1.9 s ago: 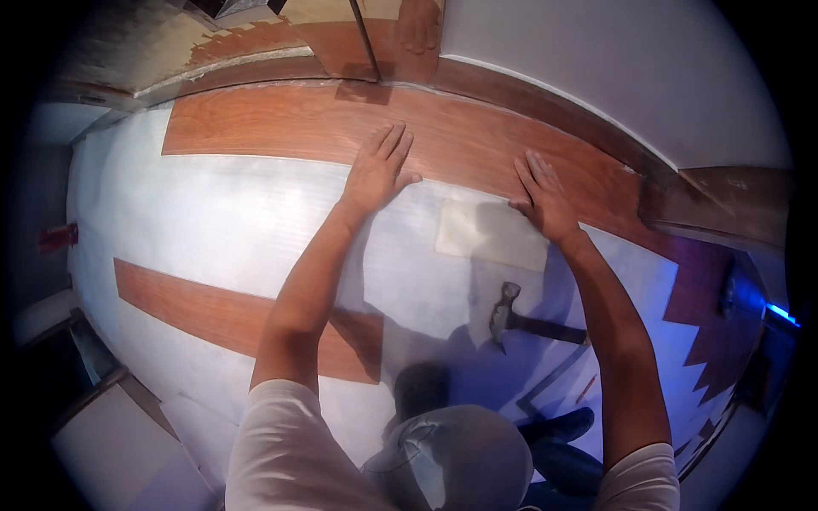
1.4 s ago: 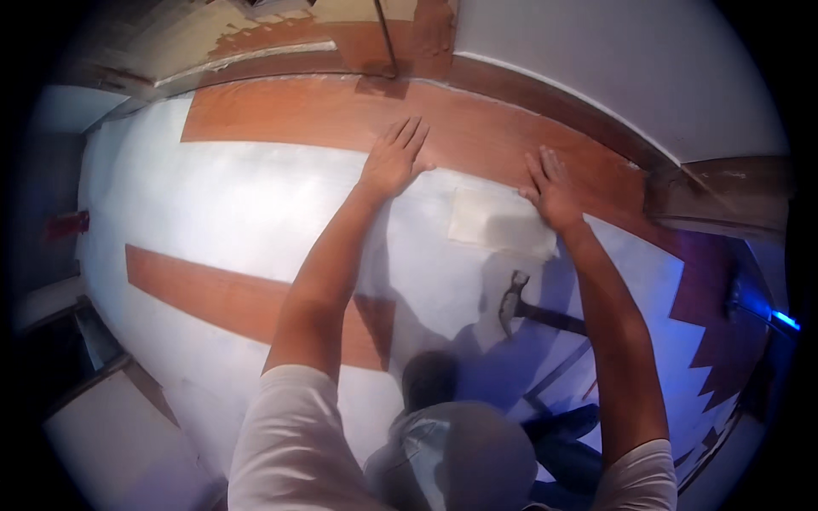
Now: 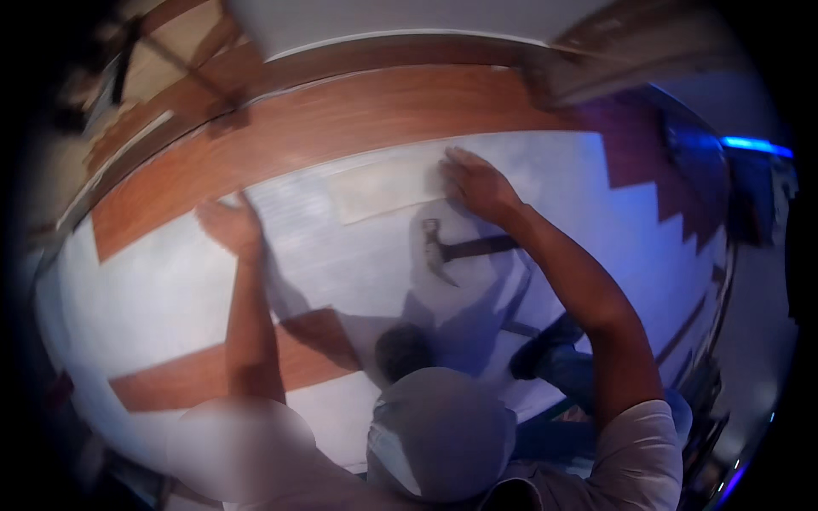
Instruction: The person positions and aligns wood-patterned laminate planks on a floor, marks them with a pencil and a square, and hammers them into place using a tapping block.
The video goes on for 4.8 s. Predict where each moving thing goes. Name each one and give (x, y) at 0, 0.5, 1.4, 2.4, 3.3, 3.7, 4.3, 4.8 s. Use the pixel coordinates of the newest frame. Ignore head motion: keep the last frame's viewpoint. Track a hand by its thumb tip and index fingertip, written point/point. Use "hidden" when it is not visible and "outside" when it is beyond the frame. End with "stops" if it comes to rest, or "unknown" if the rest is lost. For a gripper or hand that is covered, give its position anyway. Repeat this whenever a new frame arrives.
claw hammer with wooden handle: (468, 249) (468, 249) (468, 249) (468, 249) (468, 249) (464, 248) (586, 306) (584, 326)
white rectangular tapping block: (387, 188) (387, 188) (387, 188) (387, 188) (387, 188) (396, 170) hidden hidden
left hand: (241, 184)/(208, 193) (234, 176)/(198, 187) (394, 158)/(385, 126) (390, 148)/(395, 127) (394, 157)/(388, 127) (382, 204)/(394, 147) (363, 389)/(335, 362) (329, 398)/(314, 397)
right hand: (456, 185)/(451, 160) (591, 302)/(589, 284) (503, 129)/(506, 109) (499, 134)/(504, 123) (478, 170)/(487, 150) (460, 252)/(459, 243) (574, 310)/(580, 312) (560, 294)/(572, 285)

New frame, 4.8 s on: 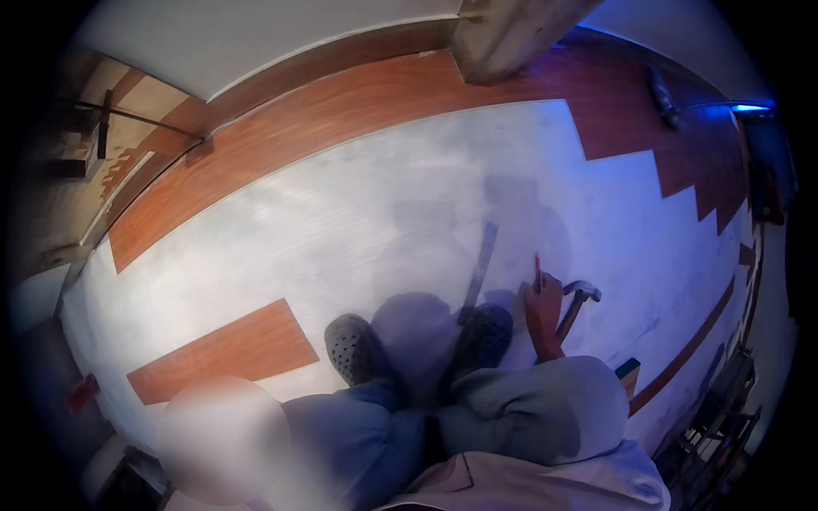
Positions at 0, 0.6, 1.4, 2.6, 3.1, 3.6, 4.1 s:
metal try square: (481, 271) (479, 273) (539, 316) (527, 323) (527, 323) (527, 323) (526, 305)
left hand: (303, 398)/(291, 397) (286, 363)/(293, 360) (296, 312)/(274, 292) (282, 309)/(287, 305) (272, 316)/(274, 319) (300, 297)/(299, 298) (308, 303)/(305, 300)
right hand: (534, 288)/(548, 277) (498, 274)/(507, 270) (537, 280)/(550, 270) (498, 293)/(502, 292) (521, 374)/(517, 379) (515, 442)/(511, 448) (500, 312)/(509, 309)

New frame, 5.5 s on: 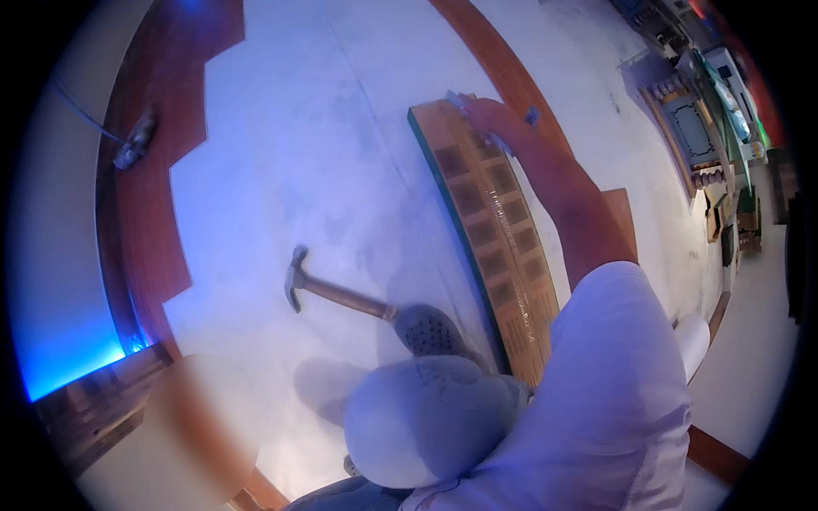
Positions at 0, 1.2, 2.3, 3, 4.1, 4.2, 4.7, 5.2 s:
metal try square: (479, 120) (570, 401) (458, 91) (516, 78) (577, 414) (578, 448) (556, 475) (560, 368)
left hand: (310, 432)/(308, 434) (265, 323)/(260, 317) (383, 345)/(354, 333) (384, 346)/(363, 337) (353, 343)/(354, 334) (340, 339)/(343, 332) (235, 326)/(240, 325) (208, 363)/(212, 360)
right hand: (465, 116)/(462, 103) (558, 405)/(552, 381) (452, 96)/(430, 98) (506, 83)/(481, 86) (575, 414)/(567, 394) (577, 444)/(569, 427) (556, 467)/(555, 457) (556, 361)/(564, 360)

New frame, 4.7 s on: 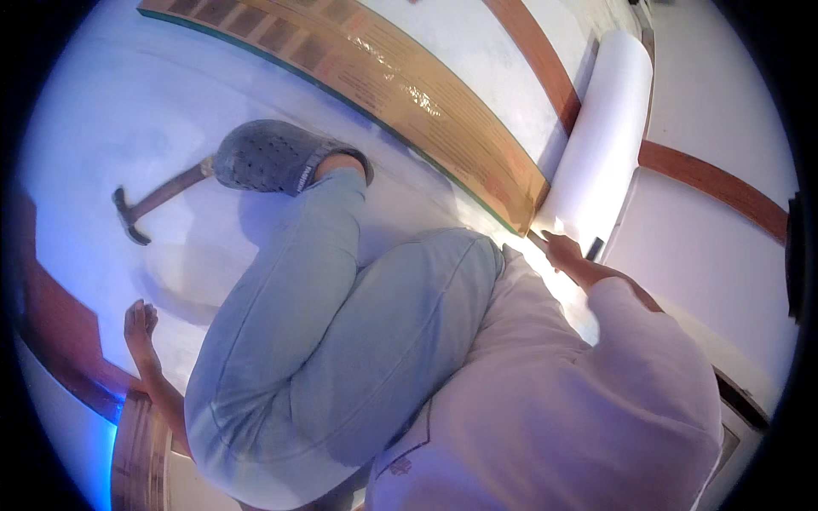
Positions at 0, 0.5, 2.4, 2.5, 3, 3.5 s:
metal try square: (556, 252) (478, 117) (482, 70) (482, 70) (482, 70) hidden
red pencil: hidden (471, 110) hidden hidden hidden (439, 11)
long cardboard box of laminate planks: (383, 79) (383, 79) (298, 27) (297, 20) (292, 19) (324, 19)
left hand: (137, 305)/(144, 301) (153, 361)/(158, 354) (132, 349)/(138, 344) (136, 349)/(142, 347) (125, 333)/(131, 333) (153, 354)/(157, 356)
right hand: (552, 243)/(543, 231) (471, 116)/(482, 112) (391, 98)/(401, 91) (394, 89)/(401, 80) (396, 68)/(413, 58) (433, 10)/(448, 23)

